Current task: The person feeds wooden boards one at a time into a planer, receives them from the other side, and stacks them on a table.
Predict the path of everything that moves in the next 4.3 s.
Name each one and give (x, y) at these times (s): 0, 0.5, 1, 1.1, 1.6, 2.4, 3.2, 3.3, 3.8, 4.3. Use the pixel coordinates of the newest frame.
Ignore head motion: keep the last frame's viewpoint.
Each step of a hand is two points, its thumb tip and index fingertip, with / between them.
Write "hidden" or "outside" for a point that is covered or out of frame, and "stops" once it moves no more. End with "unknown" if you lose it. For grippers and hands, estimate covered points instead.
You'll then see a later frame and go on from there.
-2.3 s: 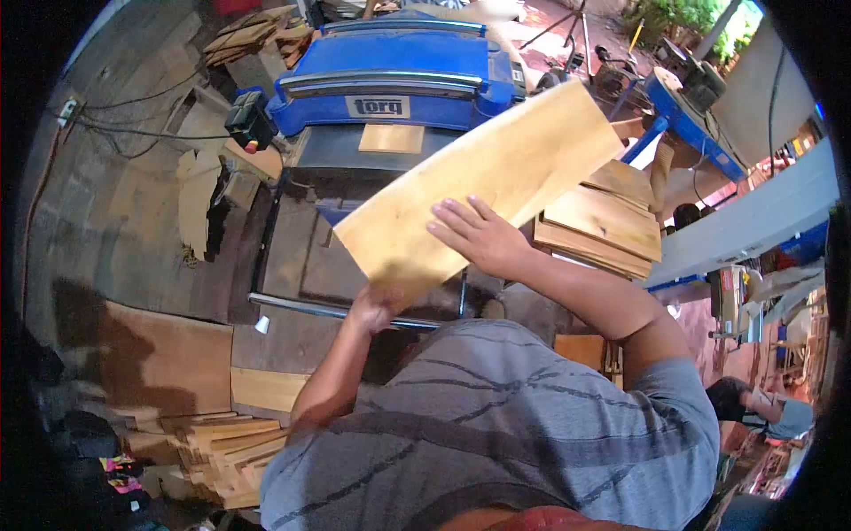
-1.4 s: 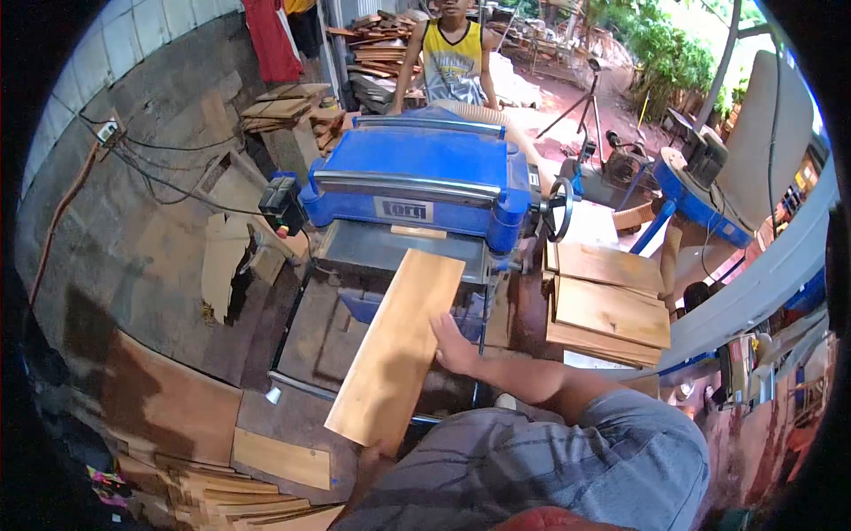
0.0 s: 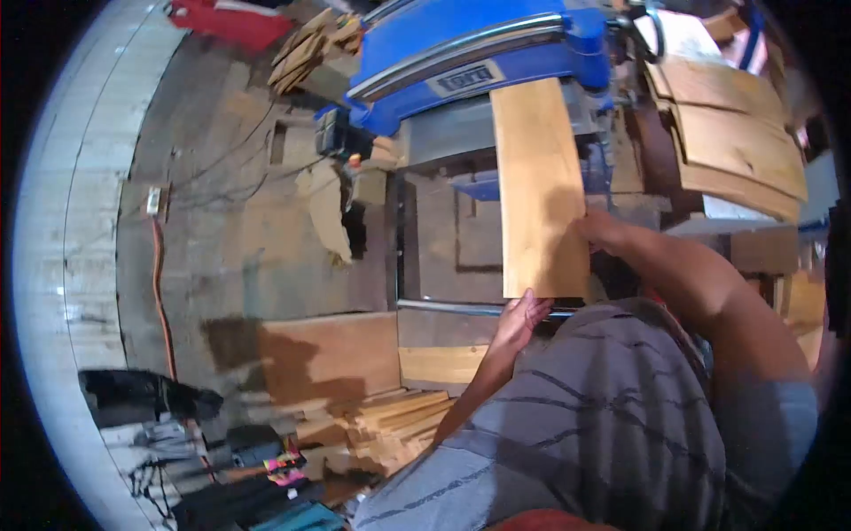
plain golden wooden board: (543, 189) (533, 175) (531, 164) (533, 163) (535, 150) (535, 117) stops
wooden board with a dark knot: (739, 153) (739, 153) (739, 153) (739, 153) (739, 153) (748, 157) (768, 184) (771, 190) (767, 257) (737, 264)
left hand: (527, 293)/(540, 292) (523, 260)/(531, 258) (523, 240)/(531, 238) (523, 234)/(532, 235) (515, 216)/(526, 221) (604, 206)/(598, 211) (598, 198)/(591, 199) (600, 195)/(594, 196) (615, 191)/(607, 189) (661, 280)/(649, 268)
right hand: (569, 221)/(566, 225) (566, 210)/(564, 214) (562, 190)/(563, 193) (564, 192)/(566, 201) (663, 233)/(659, 234) (717, 160)/(716, 175) (753, 201)/(742, 196) (757, 214)/(747, 203) (707, 343)/(711, 317) (687, 424)/(697, 392)

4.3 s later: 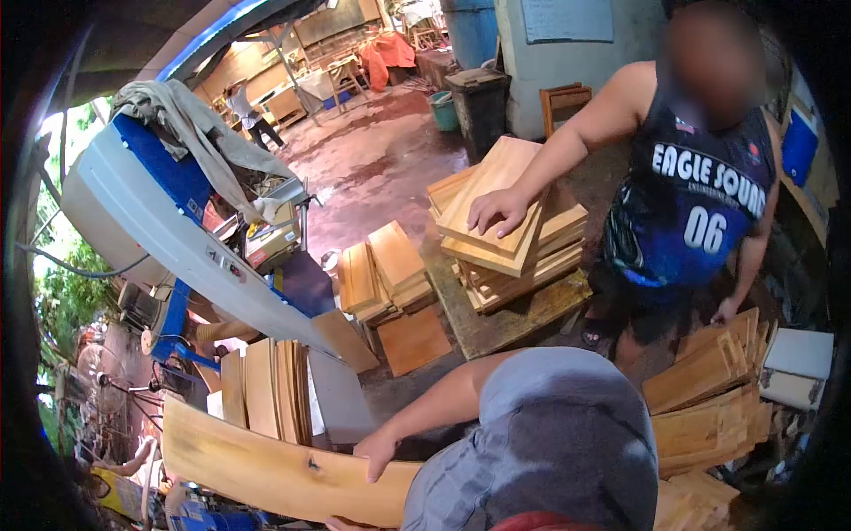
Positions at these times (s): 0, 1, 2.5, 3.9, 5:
wooden board with a dark knot: (286, 471) outside outside outside outside
left hand: (330, 513)/(338, 514) outside outside outside outside
right hand: (373, 486)/(360, 481) outside outside outside outside

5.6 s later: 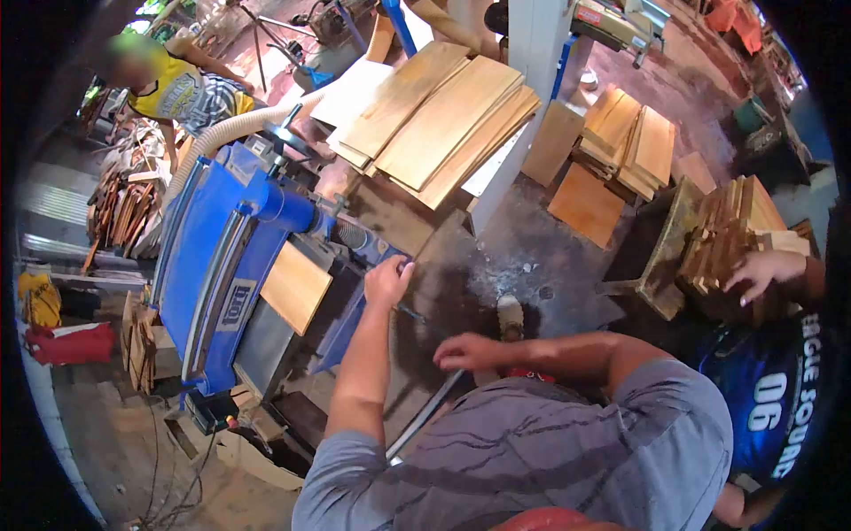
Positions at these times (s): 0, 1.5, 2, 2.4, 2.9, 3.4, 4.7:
smooth light wooden board: (449, 122) (510, 227) (434, 331) (382, 361) (343, 362) (332, 347) (322, 328)
left hand: (411, 268)/(403, 262) (408, 269)/(401, 270) (369, 293)/(397, 276) (321, 348)/(342, 329) (325, 353)/(327, 341) (330, 340)/(330, 330) (376, 356)/(354, 321)
right hand: (445, 359)/(442, 357) (540, 294)/(534, 275) (526, 411)/(520, 385) (492, 379)/(492, 382) (450, 383)/(456, 385) (426, 374)/(435, 375) (450, 391)/(447, 377)

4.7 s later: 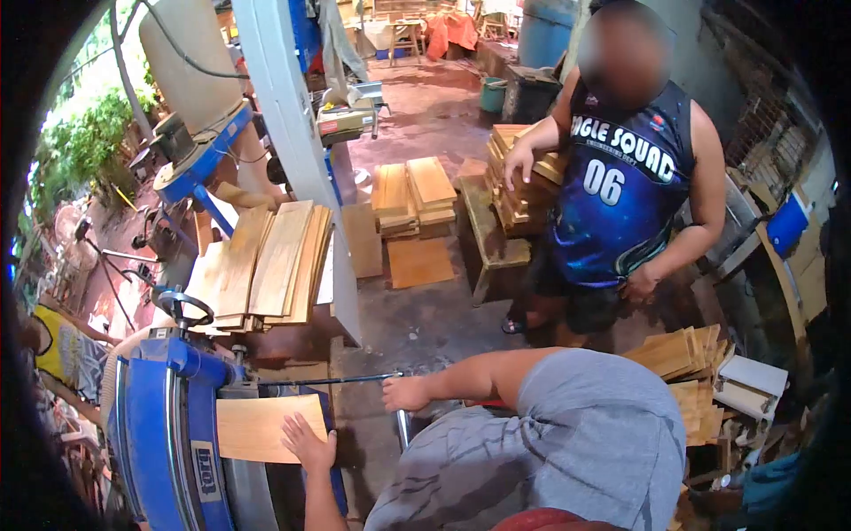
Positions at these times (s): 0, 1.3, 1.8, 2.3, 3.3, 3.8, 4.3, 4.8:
smooth light wooden board: (271, 429) (230, 421) (230, 421) (230, 421) (230, 421) (230, 421) hidden hidden
left hand: (333, 436)/(294, 415) (395, 461)/(393, 455) (402, 452)/(400, 446) (407, 447)/(404, 440) (414, 473)/(410, 464) (417, 476)/(413, 465) (418, 471)/(415, 464) (405, 484)/(408, 488)
right hand: (409, 418)/(396, 409) (400, 406)/(394, 406) (401, 403)/(396, 402) (405, 404)/(402, 402) (402, 405)/(398, 404) (400, 404)/(398, 405) (414, 413)/(394, 409) (274, 332)/(276, 334)

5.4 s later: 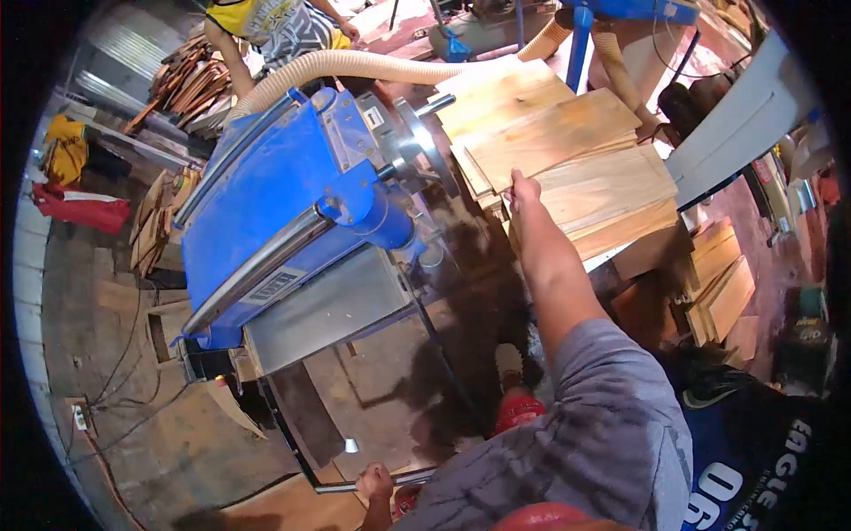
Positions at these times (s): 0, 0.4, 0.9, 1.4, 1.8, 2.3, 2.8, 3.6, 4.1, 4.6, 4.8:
wooden board with an orange stain: (552, 138) (565, 161) (562, 279) (411, 404) (384, 396) (372, 368) (370, 353) (363, 333) (365, 314) (362, 306) (358, 302)
left hand: (381, 467)/(381, 470) (383, 468)/(382, 471) (381, 446)/(381, 442) (404, 440)/(411, 427) (391, 438)/(376, 420) (421, 441)/(398, 411) (402, 423)/(389, 392) (393, 393)/(381, 359) (385, 376)/(377, 347) (391, 364)/(368, 333) (389, 358)/(365, 328)
right hand: (514, 167)/(513, 177) (552, 207)/(553, 206) (566, 365)/(569, 346) (470, 484)/(471, 471) (442, 442)/(441, 437) (422, 388)/(419, 388) (412, 374)/(413, 374) (498, 355)/(496, 356) (495, 217)/(492, 224) (490, 180)/(490, 191) (517, 210)/(514, 217)

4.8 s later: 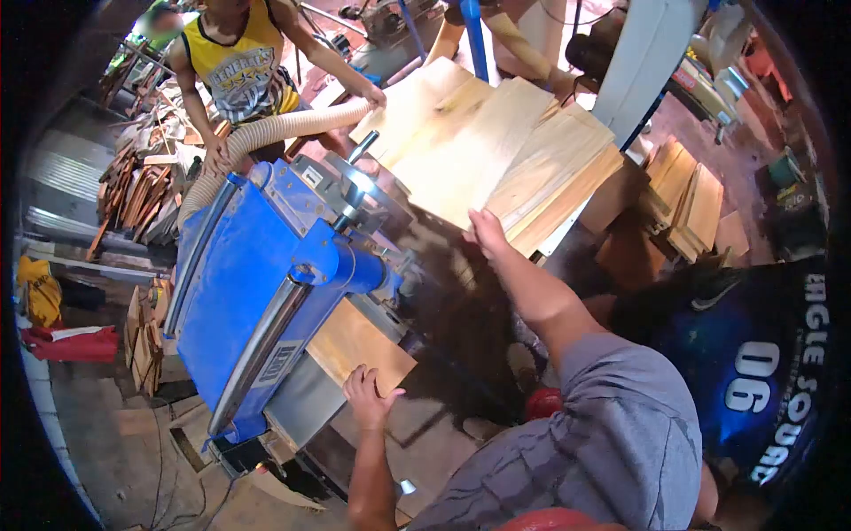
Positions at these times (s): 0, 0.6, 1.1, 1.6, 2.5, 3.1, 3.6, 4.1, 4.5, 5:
wooden board with an orange stain: (359, 349) (342, 352) (342, 352) hidden hidden hidden hidden hidden hidden hidden
pale grained wooden board: (481, 151) (554, 291) (394, 412) (368, 451) (422, 443) (425, 440) (403, 417) (389, 397) (381, 392) (375, 382)
left hand: (406, 390)/(374, 370) (421, 401)/(410, 387) (357, 441)/(364, 415) (266, 456)/(267, 433) (375, 458)/(388, 430) (457, 495)/(431, 465) (479, 482)/(450, 461) (450, 454)/(425, 426) (437, 444)/(413, 413) (425, 433)/(398, 397)
right hand: (471, 211)/(471, 219) (583, 398)/(578, 371) (527, 515)/(518, 503) (521, 488)/(491, 495) (513, 500)/(494, 486) (510, 497)/(495, 469) (480, 434)/(471, 434) (452, 403)/(447, 406) (449, 419)/(451, 408) (501, 297)/(506, 294)

